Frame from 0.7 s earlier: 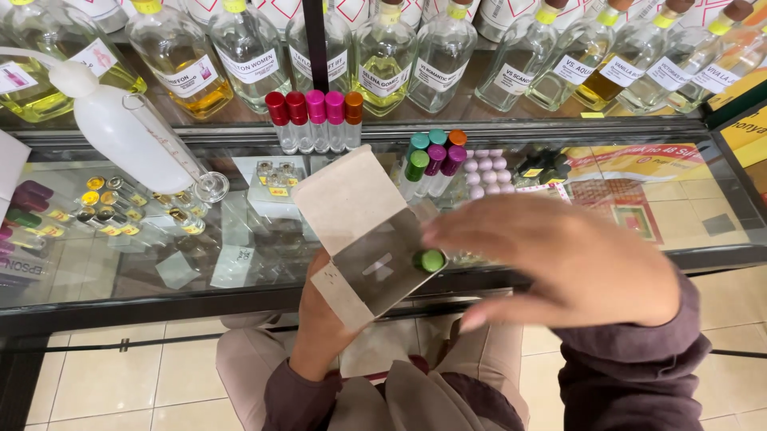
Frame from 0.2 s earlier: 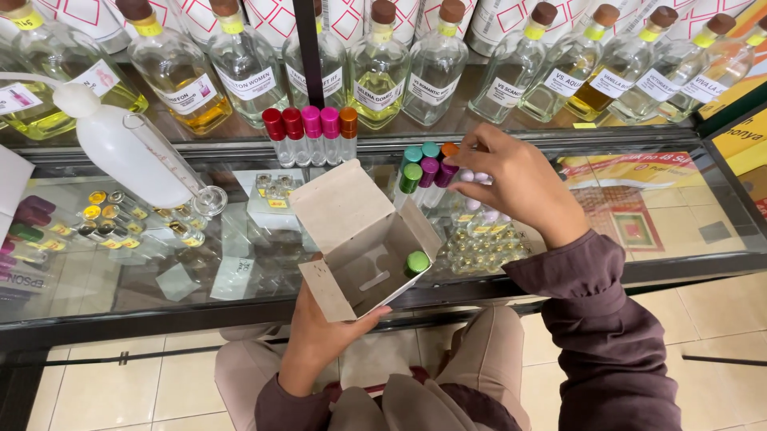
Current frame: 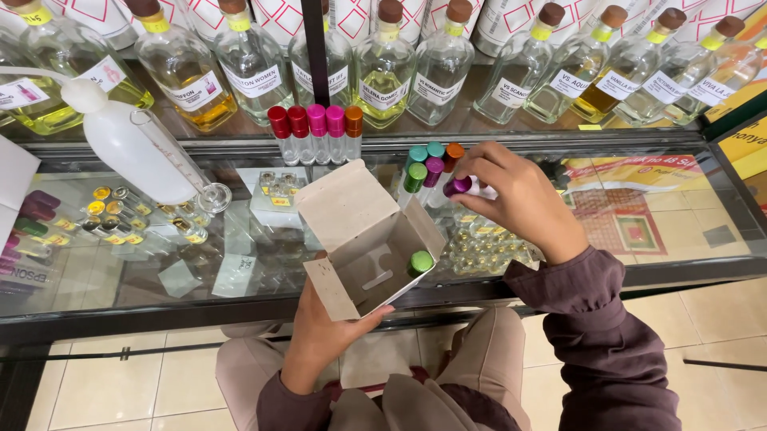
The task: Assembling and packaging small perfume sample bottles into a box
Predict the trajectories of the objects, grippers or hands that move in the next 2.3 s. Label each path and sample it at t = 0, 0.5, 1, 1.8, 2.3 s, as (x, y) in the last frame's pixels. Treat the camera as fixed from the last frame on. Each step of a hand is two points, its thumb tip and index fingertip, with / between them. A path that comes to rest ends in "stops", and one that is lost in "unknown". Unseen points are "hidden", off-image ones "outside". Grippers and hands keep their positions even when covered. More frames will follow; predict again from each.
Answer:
sample bottle with purple cap: (452, 190) (489, 218) (390, 279) (398, 275) (399, 278)
sample bottle with purple cap: (430, 178) (430, 178) (430, 178) (429, 179) (488, 196)
right hand: (450, 198)/(458, 177) (527, 240)/(568, 211) (389, 275)/(396, 271) (434, 189)/(432, 162) (500, 217)/(514, 183)

